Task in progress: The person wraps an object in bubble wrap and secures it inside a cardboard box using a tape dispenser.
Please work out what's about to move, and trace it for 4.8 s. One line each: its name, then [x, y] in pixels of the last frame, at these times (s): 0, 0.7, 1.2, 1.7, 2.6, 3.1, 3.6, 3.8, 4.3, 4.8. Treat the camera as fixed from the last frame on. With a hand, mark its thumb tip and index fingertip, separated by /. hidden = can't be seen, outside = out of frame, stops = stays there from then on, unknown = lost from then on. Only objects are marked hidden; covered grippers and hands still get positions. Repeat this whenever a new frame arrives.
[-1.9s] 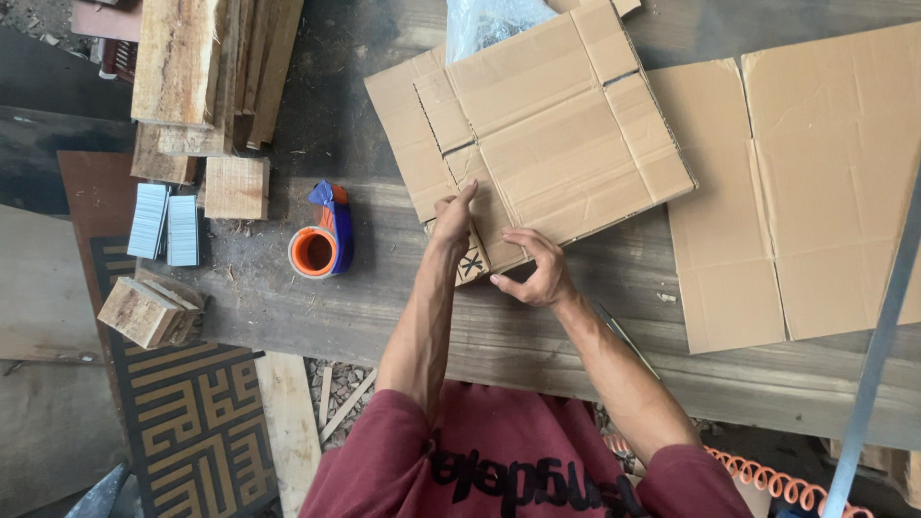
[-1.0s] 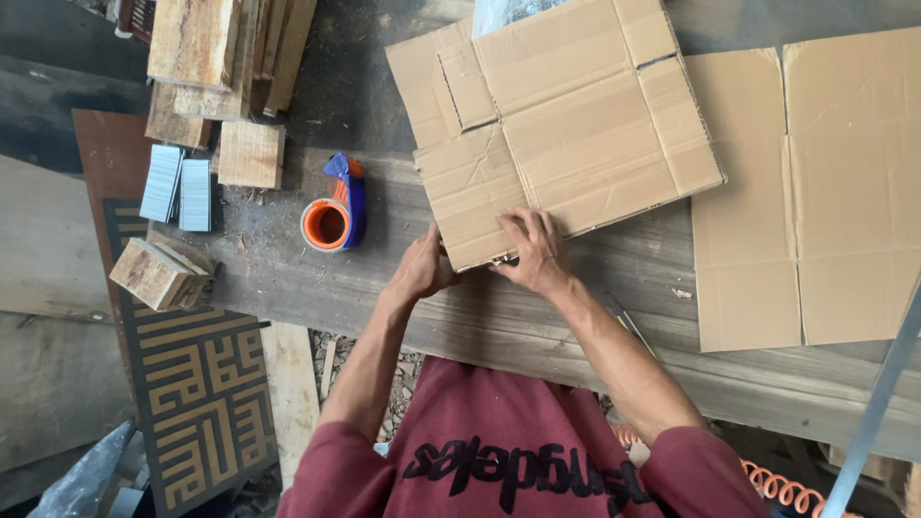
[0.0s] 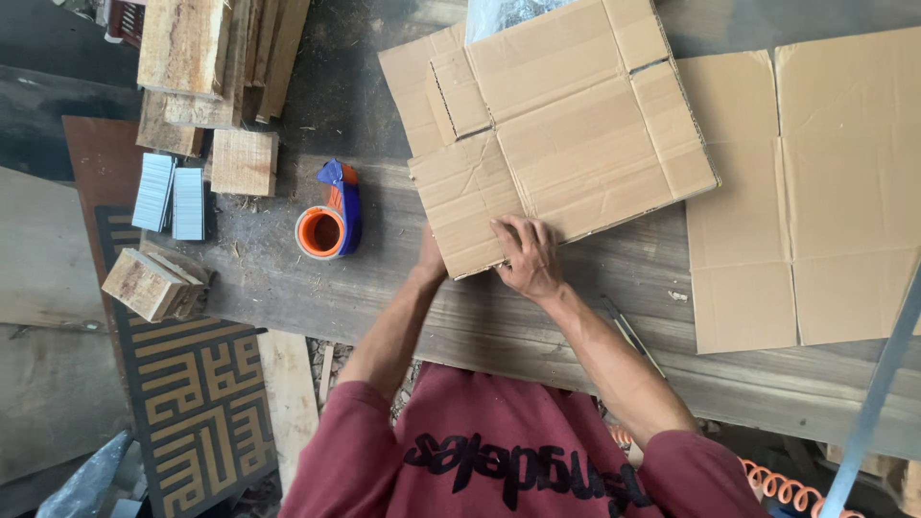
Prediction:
folded cardboard box: [554, 132] [556, 125] [557, 124] [573, 125] [597, 107] [593, 113] [591, 102] stops
bubble-wrapped object: [507, 14] [513, 6] [513, 2] outside [476, 11] [477, 5] [441, 53] [439, 64] [449, 66] [440, 68]
left hand: [466, 190]/[473, 197] [456, 223]/[445, 230] [449, 189]/[437, 200] [476, 185]/[474, 203] [538, 223]/[519, 177] [518, 245]/[558, 167] [542, 214]/[568, 201] [584, 215]/[583, 201] [613, 220]/[634, 175] [606, 219]/[622, 161]
right hand: [499, 254]/[489, 222] [483, 247]/[484, 224] [495, 243]/[488, 208] [499, 253]/[490, 214] [598, 248]/[574, 214] [577, 235]/[578, 213] [604, 235]/[603, 220] [627, 226]/[642, 203] [633, 222]/[661, 191] [634, 217]/[667, 181]

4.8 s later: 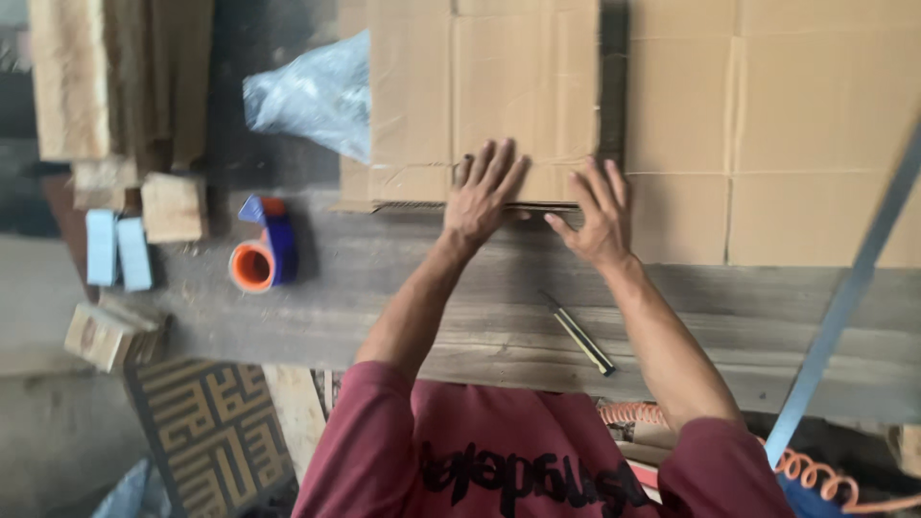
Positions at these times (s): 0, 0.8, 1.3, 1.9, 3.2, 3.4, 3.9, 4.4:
folded cardboard box: [482, 101] [468, 125] stops
blue and orange tape dispenser: [263, 249] [258, 251] [423, 221] [613, 225] [598, 196] [607, 182] [584, 154] [572, 160]
left hand: [525, 218]/[527, 160] [290, 280]/[287, 272] [400, 267]/[355, 235] [553, 274]/[566, 266] [529, 265]/[527, 277] [531, 248]/[528, 256] [543, 222]/[538, 224] [553, 214]/[552, 210]
right hand: [543, 217]/[570, 176] [356, 290]/[336, 257] [418, 256]/[444, 231] [630, 188]/[626, 203] [594, 180]/[613, 177] [605, 173]/[625, 152] [576, 146]/[596, 126] [561, 165]/[580, 135]

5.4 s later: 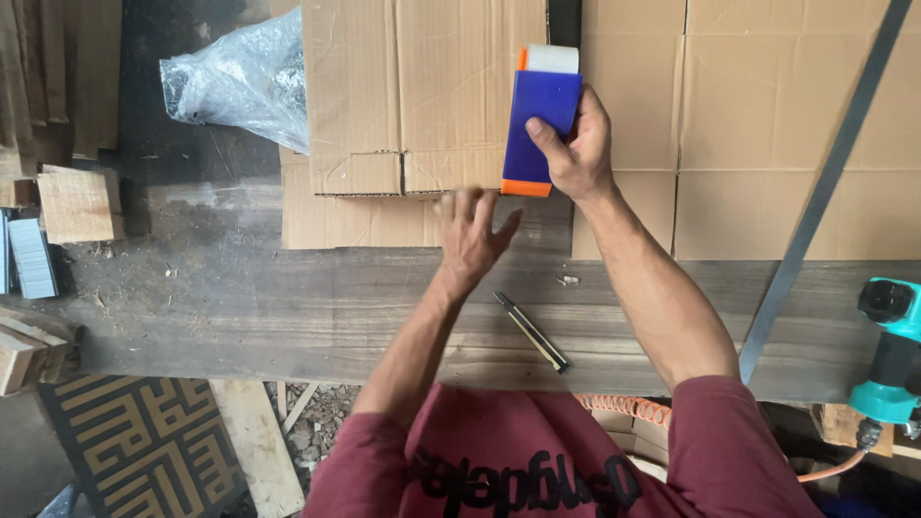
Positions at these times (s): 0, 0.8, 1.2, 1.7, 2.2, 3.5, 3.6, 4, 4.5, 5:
folded cardboard box: [424, 101] [424, 81] [425, 75] [435, 83] [441, 115] [435, 97] [431, 101] [439, 93] [446, 76] [446, 72]
blue and orange tape dispenser: [541, 122] [535, 104] [533, 106] [531, 135] [535, 169] [543, 48] [542, 47] [544, 41] outside outside
bubble-wrapped object: [242, 82] [242, 82] [242, 82] [242, 82] [258, 100] [260, 92] stops
left hand: [523, 208]/[492, 195] [527, 200]/[500, 150] [544, 198]/[484, 151] [547, 224]/[494, 136] [528, 255]/[500, 150] [540, 178]/[494, 86] [530, 177]/[494, 68] [528, 173]/[507, 33] [538, 158]/[509, 30] [544, 125]/[502, 39]
right hand: [531, 121]/[545, 96] [523, 73]/[534, 56] [517, 85]/[534, 72] [514, 115]/[536, 112] [518, 154]/[540, 144] [530, 18]/[550, 18] [530, 18]/[550, 16] [534, 11]/[550, 9] outside outside

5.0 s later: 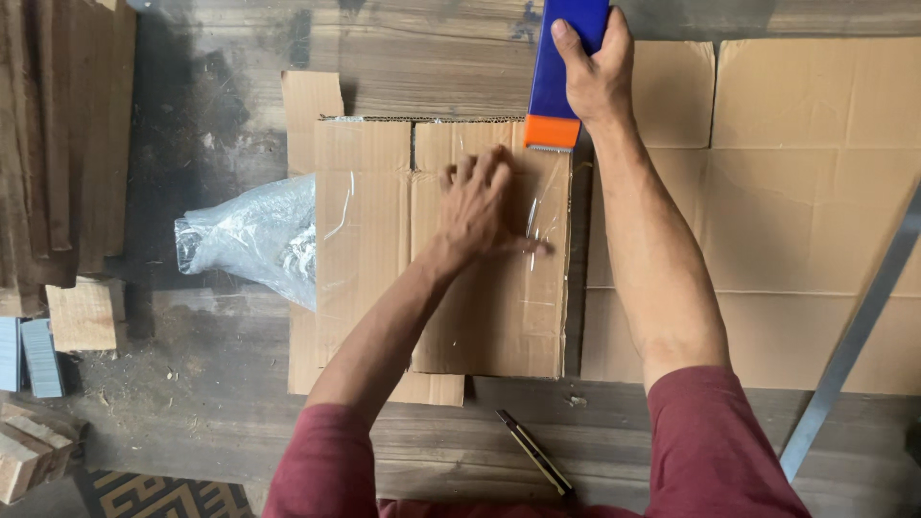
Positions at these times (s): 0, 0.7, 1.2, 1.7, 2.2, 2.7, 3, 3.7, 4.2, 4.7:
folded cardboard box: [436, 245] [434, 289] [437, 293] [438, 295] [433, 300] [431, 336] [420, 363] [410, 290] stops
blue and orange tape dispenser: [567, 66] [568, 123] [569, 107] [561, 83] [647, 126] [621, 283] [610, 283] stops
bubble-wrapped object: [256, 237] [254, 257] [258, 253] [263, 257] [256, 265] [249, 296] [239, 308] [219, 310] [226, 302] [220, 301]
left hand: [548, 258]/[505, 164] [560, 249]/[510, 189] [567, 215]/[515, 194] [562, 215]/[548, 177] [585, 201]/[568, 189] [556, 409]/[527, 319] [495, 469]/[491, 362] [466, 394]/[439, 327] [397, 375]/[406, 360] [400, 362]/[396, 355]
right hand: [559, 22]/[581, 35] [568, 76]/[574, 86] [556, 75]/[580, 78] [519, 116]/[561, 98] [601, 150]/[644, 138] [584, 295]/[606, 272] [493, 411]/[548, 331] [508, 366]/[517, 310] [468, 374]/[462, 346] [449, 360]/[451, 334]

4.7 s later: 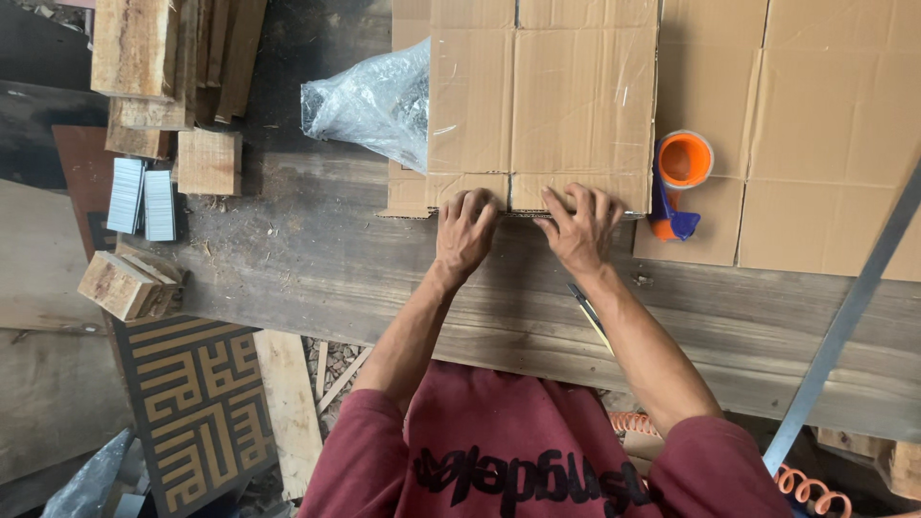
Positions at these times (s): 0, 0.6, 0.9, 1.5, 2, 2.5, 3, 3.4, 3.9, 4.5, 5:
folded cardboard box: [538, 104] [554, 100] [555, 102] [535, 107] [524, 112] [491, 124] [491, 124] [491, 124] [491, 128] [506, 121] [512, 118]
blue and orange tape dispenser: [679, 177] [677, 164] [667, 177] [554, 195] [463, 165] [458, 170] [453, 168] [448, 139] [451, 151] [452, 129] [444, 141]
bubble-wrapped object: [374, 105] [403, 103] [401, 104] [371, 114] [358, 112] [324, 117] stops
left hand: [496, 213]/[494, 205] [560, 225]/[560, 197] [532, 224]/[529, 186] [450, 219]/[433, 189] [434, 224]/[431, 209] [440, 244]/[430, 203] [435, 258]/[440, 257] [441, 285]/[442, 289] [440, 273]/[433, 274] [453, 237]/[451, 235] [456, 223]/[447, 229]
right hand: [536, 221]/[543, 193] [655, 187]/[670, 155] [649, 207]/[660, 186] [539, 195]/[551, 183] [437, 149]/[447, 152] [421, 140]/[435, 147] [417, 146]/[430, 148] [413, 132]/[422, 110] [410, 160]/[423, 126] [409, 135]/[423, 107] [401, 153]/[413, 125]

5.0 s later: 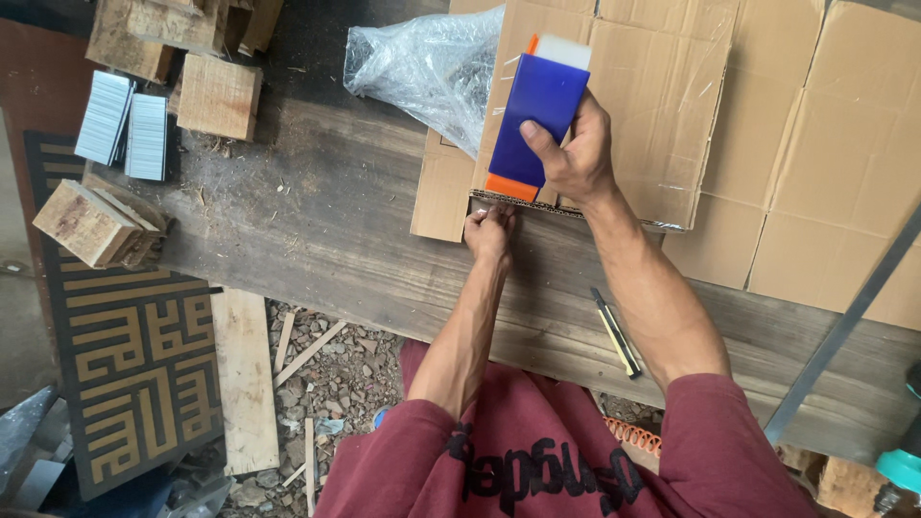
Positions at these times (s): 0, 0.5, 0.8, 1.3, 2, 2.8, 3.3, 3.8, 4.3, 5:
folded cardboard box: [604, 107] [605, 107] [607, 99] [609, 97] [616, 90] [621, 79] [620, 84] [611, 91] [606, 118] [612, 108]
blue and orange tape dispenser: [538, 118] [534, 113] [534, 109] [540, 109] [548, 86] [530, 85] [537, 93] [533, 58] [529, 51] [535, 43]
bubble-wrapped object: [429, 69] [429, 69] [429, 69] [429, 69] [429, 69] [429, 69] [429, 69] [429, 69] [433, 99] [424, 89]
left hand: [494, 207]/[483, 212] [490, 202]/[491, 212] [492, 200]/[490, 211] [492, 205]/[485, 224] [489, 213]/[491, 204] [519, 192]/[494, 199] [532, 181]/[512, 180] [526, 198]/[506, 193] [533, 189]/[483, 127] [524, 170]/[506, 50]
right hand: [526, 122]/[535, 94] [524, 119]/[528, 88] [523, 118]/[531, 87] [529, 118]/[536, 87] [544, 70]/[547, 44] [506, 62]/[529, 65] [518, 70]/[541, 74] [523, 32]/[540, 32] [512, 29]/[526, 19] [517, 15]/[540, 22]

